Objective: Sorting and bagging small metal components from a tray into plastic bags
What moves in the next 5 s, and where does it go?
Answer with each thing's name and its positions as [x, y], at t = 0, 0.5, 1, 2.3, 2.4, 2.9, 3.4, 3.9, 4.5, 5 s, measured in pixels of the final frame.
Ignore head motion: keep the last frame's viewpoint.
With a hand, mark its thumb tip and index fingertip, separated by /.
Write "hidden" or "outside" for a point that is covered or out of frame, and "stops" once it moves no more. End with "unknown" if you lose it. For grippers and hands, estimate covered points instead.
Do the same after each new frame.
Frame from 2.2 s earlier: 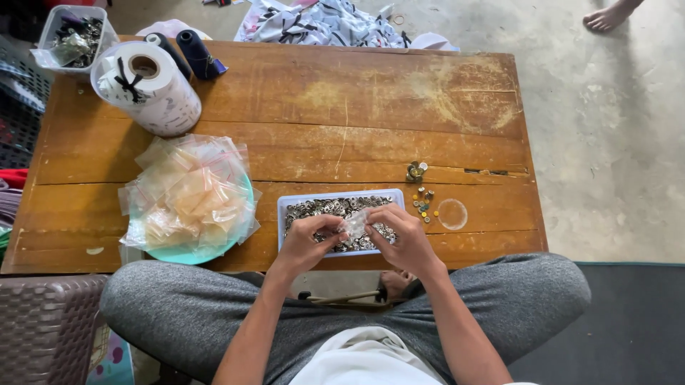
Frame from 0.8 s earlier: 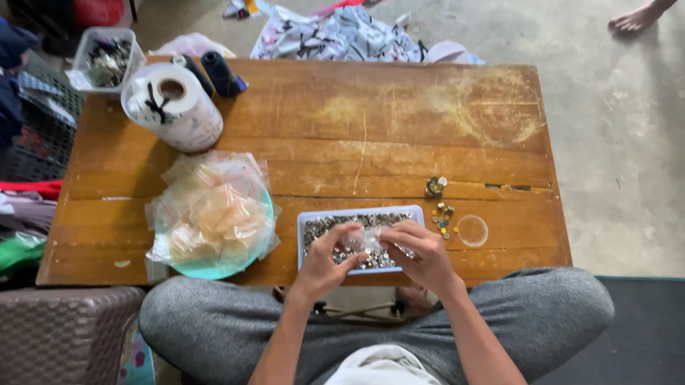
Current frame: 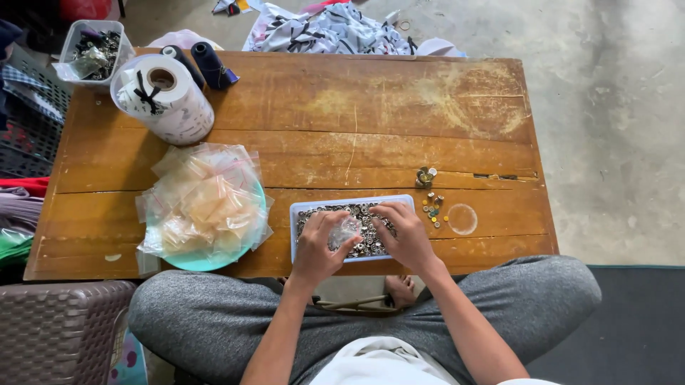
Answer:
small clear plastic zip bag: [346, 231] [349, 225] [350, 227] [339, 221] [335, 222] [341, 218] [345, 230] [345, 226] [336, 220] [345, 228]
left hand: [359, 238]/[351, 215] [363, 230]/[359, 209] [361, 231]/[358, 211] [351, 225]/[342, 201] [347, 223]/[338, 201] [357, 223]/[349, 198] [358, 236]/[359, 216] [355, 232]/[352, 209] [351, 227]/[346, 204] [356, 235]/[354, 212]
right hand: [374, 220]/[368, 210] [370, 228]/[364, 220] [369, 219]/[366, 212] [362, 228]/[359, 222] [366, 225]/[363, 220] [369, 219]/[363, 216] [358, 231]/[353, 225] [367, 231]/[363, 222] [371, 222]/[361, 220] [369, 225]/[362, 221]

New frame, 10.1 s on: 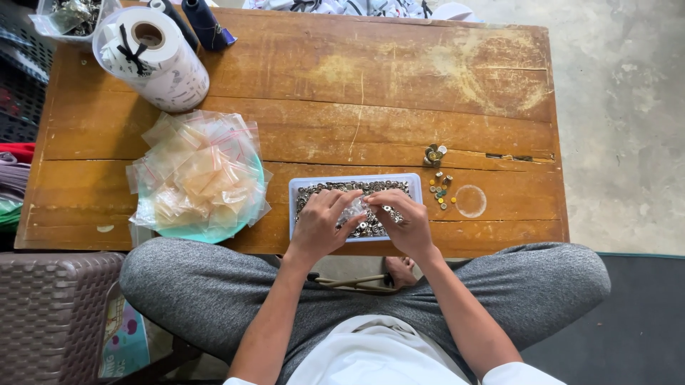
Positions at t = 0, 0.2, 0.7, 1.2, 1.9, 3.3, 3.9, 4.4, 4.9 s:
small clear plastic zip bag: [354, 210] [352, 208] [341, 202] [344, 207] [347, 207] [346, 208] [347, 208] [350, 207] [352, 210]
left hand: [367, 218]/[366, 192] [363, 214]/[361, 190] [356, 212]/[345, 180] [361, 216]/[348, 185] [363, 216]/[351, 186] [363, 217]/[353, 187] [363, 216]/[353, 186] [364, 215]/[359, 187] [367, 219]/[362, 190]
right hand: [370, 204]/[365, 202] [379, 196]/[372, 189] [361, 215]/[355, 205] [364, 209]/[357, 200] [364, 209]/[368, 203] [368, 201]/[373, 205] [369, 208]/[363, 207] [376, 200]/[371, 198] [369, 206]/[370, 203]

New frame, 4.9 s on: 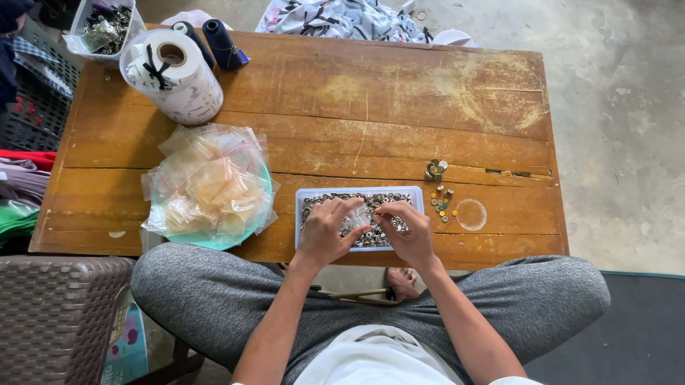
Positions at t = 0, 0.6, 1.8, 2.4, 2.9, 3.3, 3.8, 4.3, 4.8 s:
small clear plastic zip bag: [356, 219] [354, 222] [366, 223] [368, 220] [370, 219] [371, 218] [374, 217] [363, 219] [359, 218]
left hand: [370, 228]/[365, 201] [369, 227]/[364, 205] [367, 237]/[364, 222] [369, 237]/[370, 219] [365, 232]/[366, 220] [363, 228]/[362, 220] [363, 224]/[366, 218] [369, 233]/[365, 201] [368, 228]/[363, 205]
right hand: [372, 216]/[374, 212] [363, 229]/[362, 223] [377, 224]/[382, 225] [380, 218]/[378, 217] [385, 218]/[384, 217] [384, 220]/[384, 219] [387, 219]/[385, 217] [379, 220]/[368, 220] [379, 220]/[373, 204]

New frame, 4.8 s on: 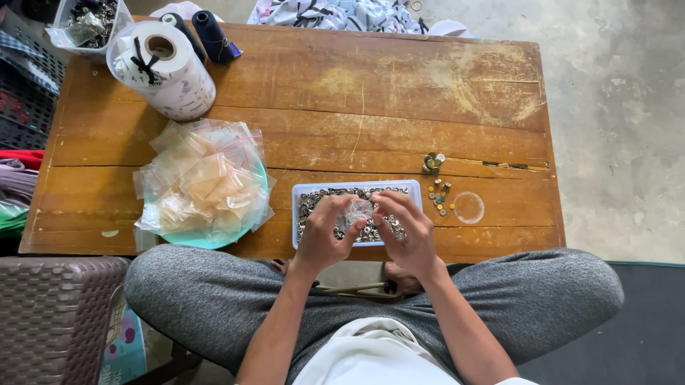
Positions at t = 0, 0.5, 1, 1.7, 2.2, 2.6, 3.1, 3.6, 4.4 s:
small clear plastic zip bag: [356, 213] [342, 208] [341, 208] [351, 207] [355, 210] [360, 203] [363, 216] [353, 208] [354, 205]
left hand: [366, 223]/[360, 200] [356, 219]/[345, 194] [357, 211]/[352, 194] [364, 214]/[357, 194] [371, 218]/[365, 197] [375, 211]/[372, 193] [378, 223]/[374, 201] [366, 213]/[362, 195] [369, 214]/[359, 191]

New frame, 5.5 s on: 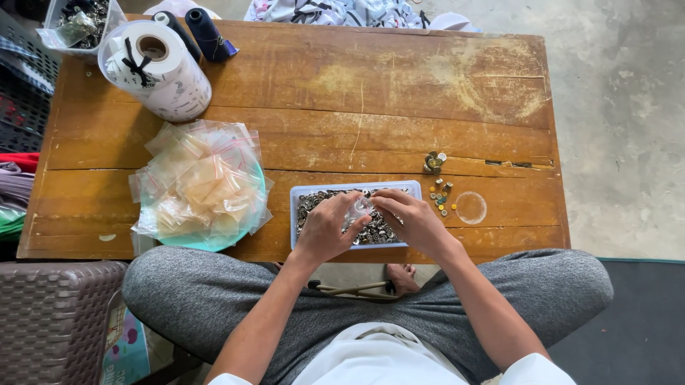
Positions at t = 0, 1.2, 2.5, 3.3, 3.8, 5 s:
right hand: [380, 208]/[371, 204] [384, 208]/[374, 201] [371, 220]/[370, 220] [379, 212]/[374, 210] [381, 209]/[374, 204] [368, 224]/[363, 213]

